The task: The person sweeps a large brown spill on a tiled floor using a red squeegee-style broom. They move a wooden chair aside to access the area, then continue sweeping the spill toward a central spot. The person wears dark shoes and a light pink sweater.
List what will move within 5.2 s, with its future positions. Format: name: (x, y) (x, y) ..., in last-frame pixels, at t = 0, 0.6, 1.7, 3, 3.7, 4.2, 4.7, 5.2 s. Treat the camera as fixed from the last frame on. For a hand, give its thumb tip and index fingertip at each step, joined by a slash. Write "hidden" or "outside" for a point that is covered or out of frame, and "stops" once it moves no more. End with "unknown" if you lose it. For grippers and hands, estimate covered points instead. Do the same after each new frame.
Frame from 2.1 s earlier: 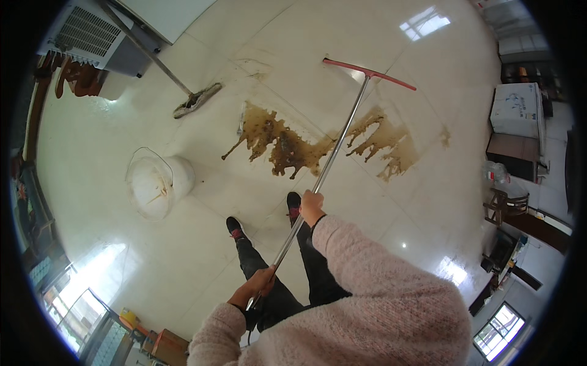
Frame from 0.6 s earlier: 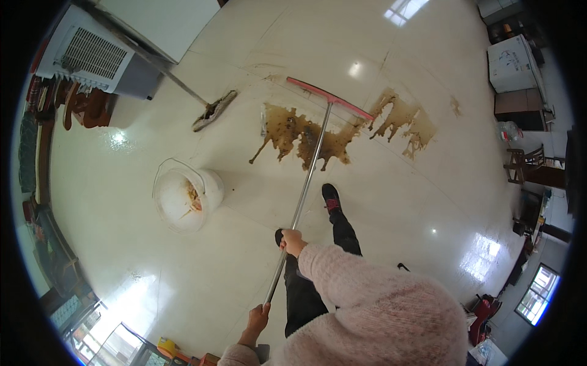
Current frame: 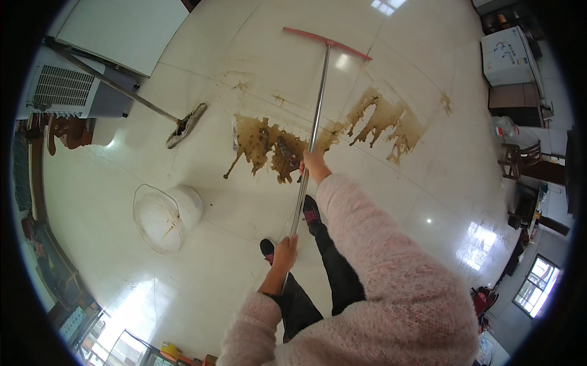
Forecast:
red floor squeegee with metal handle: (316, 121) (286, 181) (335, 180) (433, 133) (374, 223) (393, 209) (474, 162) (481, 126)
left hand: (295, 238)/(292, 247) (250, 317)/(248, 323) (283, 304)/(282, 314) (422, 211)/(414, 216) (331, 343)/(321, 347) (340, 334)/(332, 338) (432, 258)/(427, 262) (471, 190)/(466, 190)
right hand: (304, 150)/(303, 159) (260, 247)/(261, 251) (302, 237)/(298, 241) (411, 151)/(412, 157) (337, 300)/(334, 292) (362, 273)/(357, 275) (451, 200)/(447, 203) (461, 148)/(457, 152)

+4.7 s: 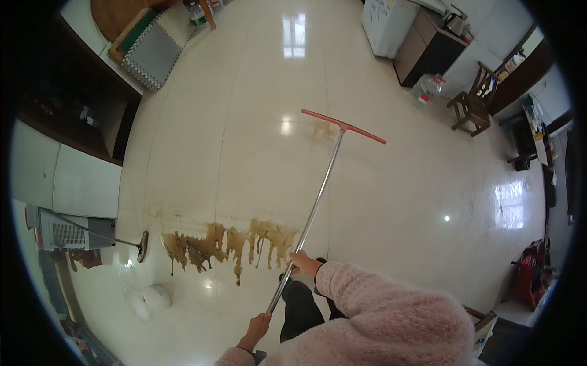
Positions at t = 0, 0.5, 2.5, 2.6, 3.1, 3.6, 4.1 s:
red floor squeegee with metal handle: (321, 194) (327, 141) (326, 199) (327, 197) (356, 100) (368, 83) (368, 164)
left hand: (269, 318)/(267, 322) (285, 242)/(282, 243) (331, 321)/(334, 333) (333, 316)/(337, 329) (362, 167)/(360, 174) (379, 125)/(380, 136) (364, 255)/(359, 270)
right hand: (290, 254)/(291, 258) (304, 187)/(305, 193) (323, 260)/(327, 267) (326, 255)/(330, 261) (352, 132)/(353, 134) (366, 102)/(367, 105) (362, 224)/(364, 218)

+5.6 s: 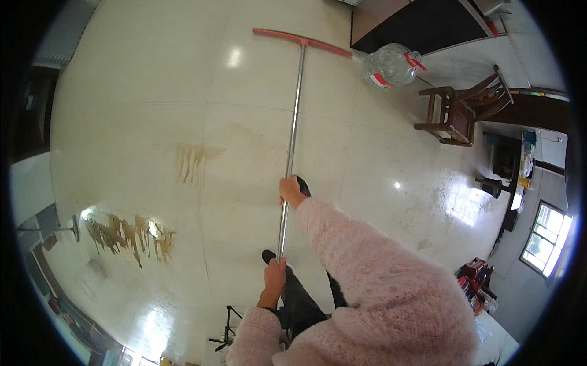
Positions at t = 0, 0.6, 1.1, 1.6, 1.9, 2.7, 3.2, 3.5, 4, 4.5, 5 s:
red floor squeegee with metal handle: (294, 130) (284, 216) (311, 143) (303, 177) (288, 238) (345, 187) (307, 254) (343, 202) (327, 226) (284, 278) (257, 228)
left hand: (284, 259)/(278, 266) (265, 340)/(260, 345) (309, 261)/(302, 269) (291, 297)/(285, 303) (269, 353)/(264, 358) (312, 296)/(306, 300) (272, 351)/(267, 354) (307, 301)/(300, 303) (290, 322)/(285, 325) (252, 354)/(249, 356) (243, 316)/(244, 313)
right hand: (285, 177)/(279, 187) (264, 284)/(268, 283) (301, 184)/(303, 186) (288, 230)/(289, 241) (266, 302)/(270, 303) (323, 218)/(322, 227) (282, 298)/(282, 301) (320, 233)/(321, 237) (304, 262)/(306, 263) (264, 305)/(265, 305) (247, 251)/(250, 256)

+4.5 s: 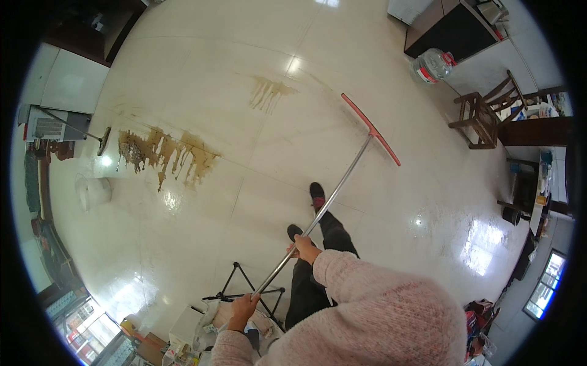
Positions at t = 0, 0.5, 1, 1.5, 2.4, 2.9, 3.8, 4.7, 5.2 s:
red floor squeegee with metal handle: (333, 197) (327, 129) (298, 169) (255, 228) (253, 139) (220, 210) (295, 121) (239, 160) (230, 97)
left hand: (261, 296)/(253, 302) (280, 222)/(279, 222) (248, 267)/(247, 270) (193, 320)/(189, 323) (214, 230)/(213, 238) (171, 303)/(170, 308) (249, 201)/(245, 206) (178, 255)/(175, 262) (196, 175)/(197, 187)
right hand: (297, 235)/(296, 239) (304, 161)/(305, 168) (272, 220)/(276, 221) (221, 274)/(221, 277) (240, 179)/(243, 181) (195, 257)/(197, 261) (279, 160)/(281, 159) (208, 211)/(212, 212) (221, 138)/(224, 139)

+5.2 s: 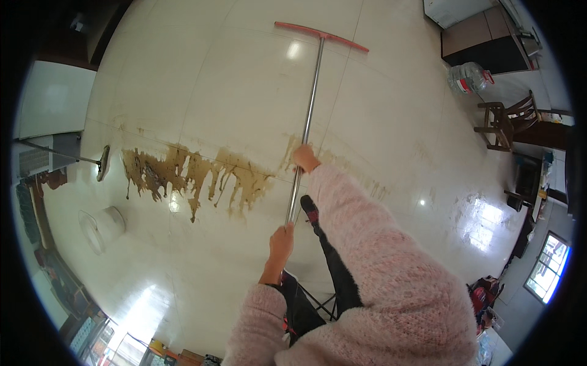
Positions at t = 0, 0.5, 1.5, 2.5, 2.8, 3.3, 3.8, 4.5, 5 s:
red floor squeegee with metal handle: (309, 117) (274, 231) (291, 171) (290, 150) (279, 221) (308, 187) (372, 146) (326, 234) (411, 211)
left hand: (290, 225)/(286, 236) (254, 340)/(254, 343) (279, 295)/(281, 301) (286, 266)/(287, 276) (271, 337)/(270, 342) (271, 312)/(266, 319) (341, 239)/(333, 244) (271, 338)/(265, 343) (355, 313)/(345, 319)
right hand: (293, 166)/(299, 167) (265, 305)/(264, 297) (291, 247)/(292, 245) (298, 220)/(295, 214) (275, 303)/(272, 293) (275, 255)/(279, 252) (346, 185)/(351, 184) (285, 286)/(282, 287) (375, 258)/(373, 259)

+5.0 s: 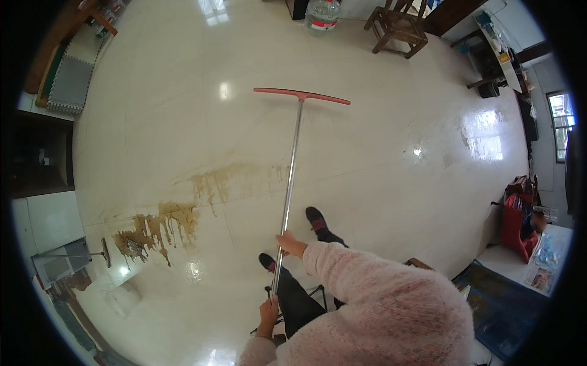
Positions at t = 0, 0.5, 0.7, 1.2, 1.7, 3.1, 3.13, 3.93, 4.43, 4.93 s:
red floor squeegee with metal handle: (291, 174) (332, 123) (338, 101) (343, 133) (351, 210) (355, 188) (354, 193) (415, 115) (431, 37) (470, 45)
left hand: (275, 297)/(275, 306) (324, 227)/(322, 238) (348, 183)/(347, 196) (367, 229)/(368, 240) (378, 317)/(380, 324) (386, 298)/(385, 305) (385, 303)/(384, 310) (409, 203)/(400, 215) (439, 15)/(439, 9) outside
right hand: (275, 235)/(280, 238) (321, 166)/(324, 170) (334, 130)/(337, 135) (357, 190)/(355, 186) (358, 277)/(359, 272) (378, 261)/(370, 253) (378, 268)/(370, 260) (393, 156)/(393, 162) (428, 56)/(423, 54) (469, 48)/(469, 45)

